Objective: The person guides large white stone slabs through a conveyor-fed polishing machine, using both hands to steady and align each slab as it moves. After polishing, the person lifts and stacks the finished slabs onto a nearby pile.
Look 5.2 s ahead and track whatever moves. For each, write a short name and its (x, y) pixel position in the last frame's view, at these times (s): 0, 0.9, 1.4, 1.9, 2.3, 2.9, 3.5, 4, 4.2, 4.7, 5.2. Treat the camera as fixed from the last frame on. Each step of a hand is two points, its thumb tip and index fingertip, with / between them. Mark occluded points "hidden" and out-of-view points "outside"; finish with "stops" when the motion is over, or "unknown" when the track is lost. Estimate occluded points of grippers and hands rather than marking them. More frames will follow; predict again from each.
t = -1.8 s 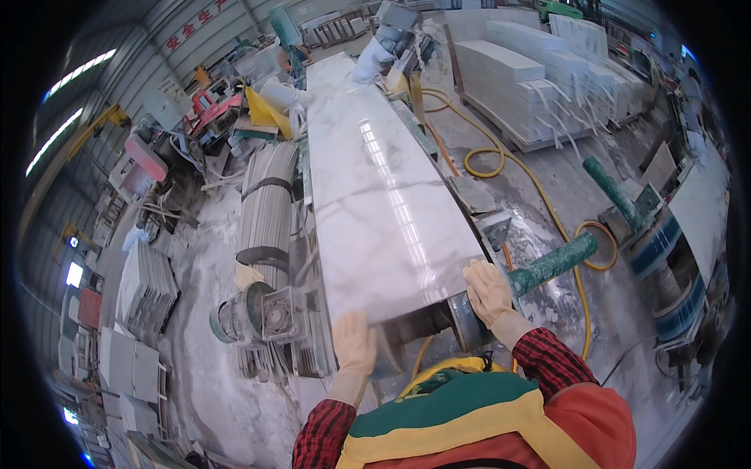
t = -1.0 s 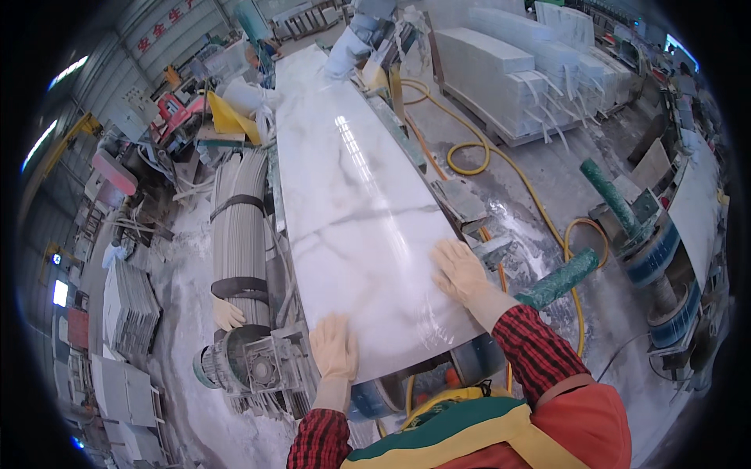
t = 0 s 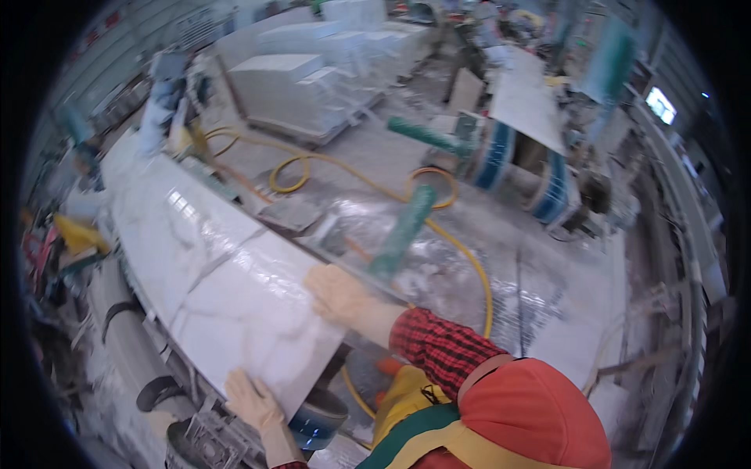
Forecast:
white marble slab with grey veins: (264, 311) (270, 317) (317, 352) (310, 347) (333, 344) (459, 230) (502, 229) (513, 204) (518, 196) (518, 185) (519, 173)
left hand: (255, 382)/(237, 371) (290, 411)/(271, 397) (295, 408)/(270, 394) (230, 336)/(210, 327) (243, 382)/(224, 381) (374, 247)/(364, 251) (455, 198)/(439, 209) (467, 172)/(454, 185) (471, 167)/(460, 178) (476, 152)/(465, 163) (477, 146)/(465, 157)
right hand: (322, 300)/(313, 282) (330, 346)/(327, 346) (400, 385)/(393, 390) (390, 391)/(390, 392) (407, 385)/(393, 383) (535, 261)/(528, 253) (559, 230)/(557, 228) (565, 223)/(563, 215) (563, 244)/(561, 236) (556, 241)/(556, 243) (566, 216)/(560, 213)

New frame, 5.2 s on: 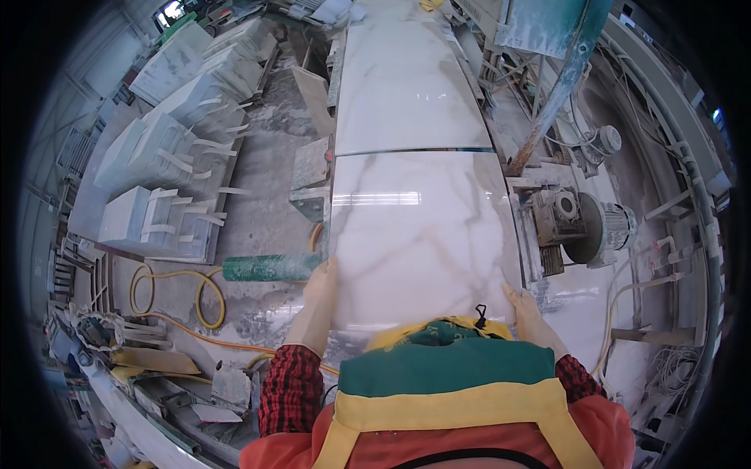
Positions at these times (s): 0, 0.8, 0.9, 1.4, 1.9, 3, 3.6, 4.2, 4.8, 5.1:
white marble slab with grey veins: (420, 231) (425, 218) (427, 215) (424, 203) (419, 207) (408, 217) (408, 234) stops
left hand: (331, 257)/(331, 265) (332, 247)/(328, 264) (333, 247)/(328, 265) (336, 249)/(326, 266) (341, 249)/(332, 262) (263, 455)/(260, 457) outside outside outside outside
right hand: (512, 299)/(502, 286) (517, 296)/(500, 272) (518, 293)/(502, 270) (505, 300)/(498, 275) (498, 293)/(502, 267) (389, 287)/(371, 277) (525, 256)/(525, 247) (511, 374)/(514, 363) (472, 390)/(475, 380) (445, 387)/(448, 376)

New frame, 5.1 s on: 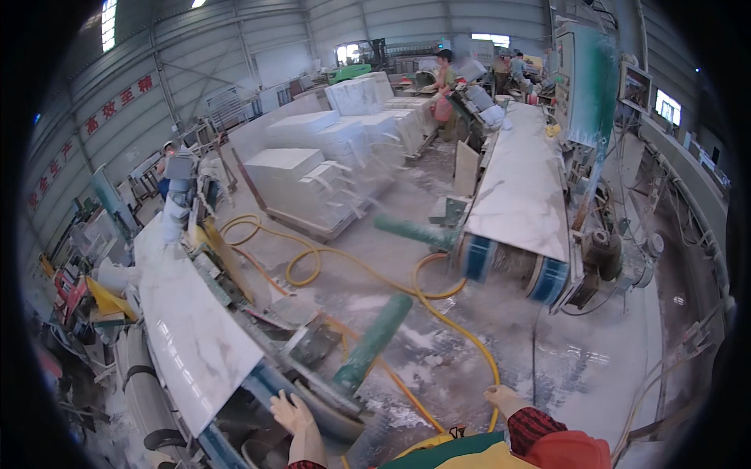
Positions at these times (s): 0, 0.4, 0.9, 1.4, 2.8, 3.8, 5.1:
white marble slab with grey veins: (197, 348) (197, 348) (218, 358) (208, 358) (209, 367) (211, 368) (215, 374)
left hand: (297, 394)/(285, 391) (241, 427)/(224, 415) (244, 435)/(230, 423) (240, 432)/(221, 422) (241, 438)/(224, 428) (244, 442)/(226, 432) (249, 448)/(231, 438)
right hand: (484, 396)/(488, 392) (437, 390)/(439, 383) (324, 389)/(318, 377) (277, 379)/(266, 362) (272, 375)/(264, 366) (276, 380)/(268, 371) (279, 384)/(272, 376)

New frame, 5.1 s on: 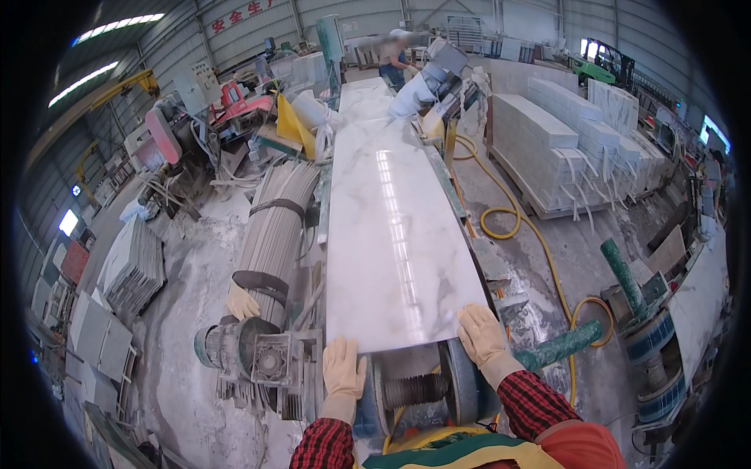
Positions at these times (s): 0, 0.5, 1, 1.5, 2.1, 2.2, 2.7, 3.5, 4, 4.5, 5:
white marble slab with grey veins: (401, 274) (402, 277) (402, 280) (402, 283) (403, 286) (403, 286) (404, 289) (404, 292) (404, 297) (405, 299) (405, 304)
left hand: (363, 361)/(354, 341) (363, 364)/(355, 345) (362, 367)/(354, 348) (362, 370)/(355, 351) (363, 374)/(355, 355) (363, 375)/(354, 356) (362, 379)/(355, 360) (363, 386)/(355, 367) (365, 389)/(356, 372) (365, 393)/(357, 376) (367, 396)/(357, 379)
right hand: (461, 328)/(461, 316) (462, 331)/(462, 318) (463, 334)/(462, 322) (466, 336)/(464, 325) (469, 340)/(466, 330) (469, 341)/(466, 331) (470, 345)/(467, 334) (471, 352)/(469, 340) (471, 356)/(470, 343) (472, 361)/(470, 347) (473, 364)/(471, 351)

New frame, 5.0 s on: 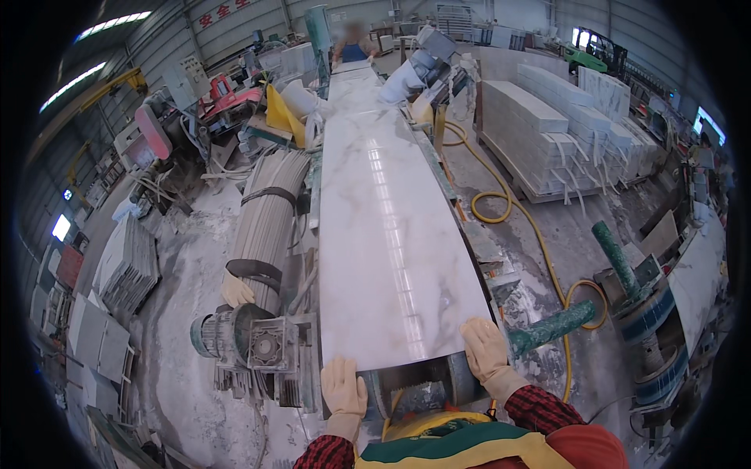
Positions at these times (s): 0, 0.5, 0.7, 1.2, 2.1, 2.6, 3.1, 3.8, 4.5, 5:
white marble slab with grey veins: (398, 284) (402, 290) (401, 292) (418, 299) (411, 300) (420, 370) (428, 377) (607, 385) (641, 373) (655, 344)
left hand: (363, 379)/(353, 362) (361, 380)/(353, 365) (348, 368)/(342, 353) (341, 337)/(337, 320) (367, 357)/(362, 335) (375, 330)/(370, 304) (362, 334)/(342, 326) (543, 339)/(529, 344) (616, 321)/(601, 324) (628, 304)/(613, 306)
right hand: (467, 343)/(465, 330) (468, 345)/(466, 334) (470, 355)/(467, 343) (447, 372)/(442, 363) (418, 353)/(418, 344) (442, 434)/(432, 432) (437, 419)/(431, 413) (616, 445)/(636, 421) (651, 410)/(653, 405) (660, 387)/(659, 381)

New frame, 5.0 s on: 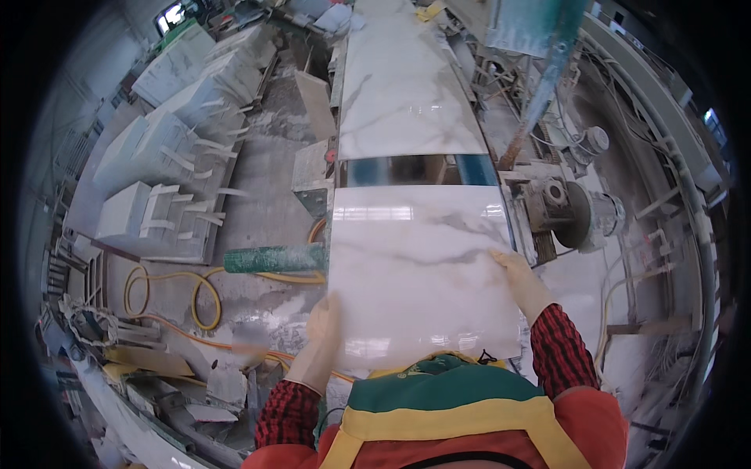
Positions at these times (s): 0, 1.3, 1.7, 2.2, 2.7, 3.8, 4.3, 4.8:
white marble slab with grey veins: (422, 270) (426, 208) (422, 208) (406, 219) (420, 254) (439, 312) (439, 312) hidden
left hand: (335, 292)/(332, 298) (342, 255)/(332, 270) (352, 253)/(338, 261) (297, 306)/(296, 320) (277, 431)/(286, 433) outside outside outside
right hand: (496, 263)/(487, 252) (500, 263)/(505, 276) (499, 259)/(509, 268) (442, 272)/(447, 268) (394, 283)/(380, 276) (442, 369)/(441, 360) outside outside

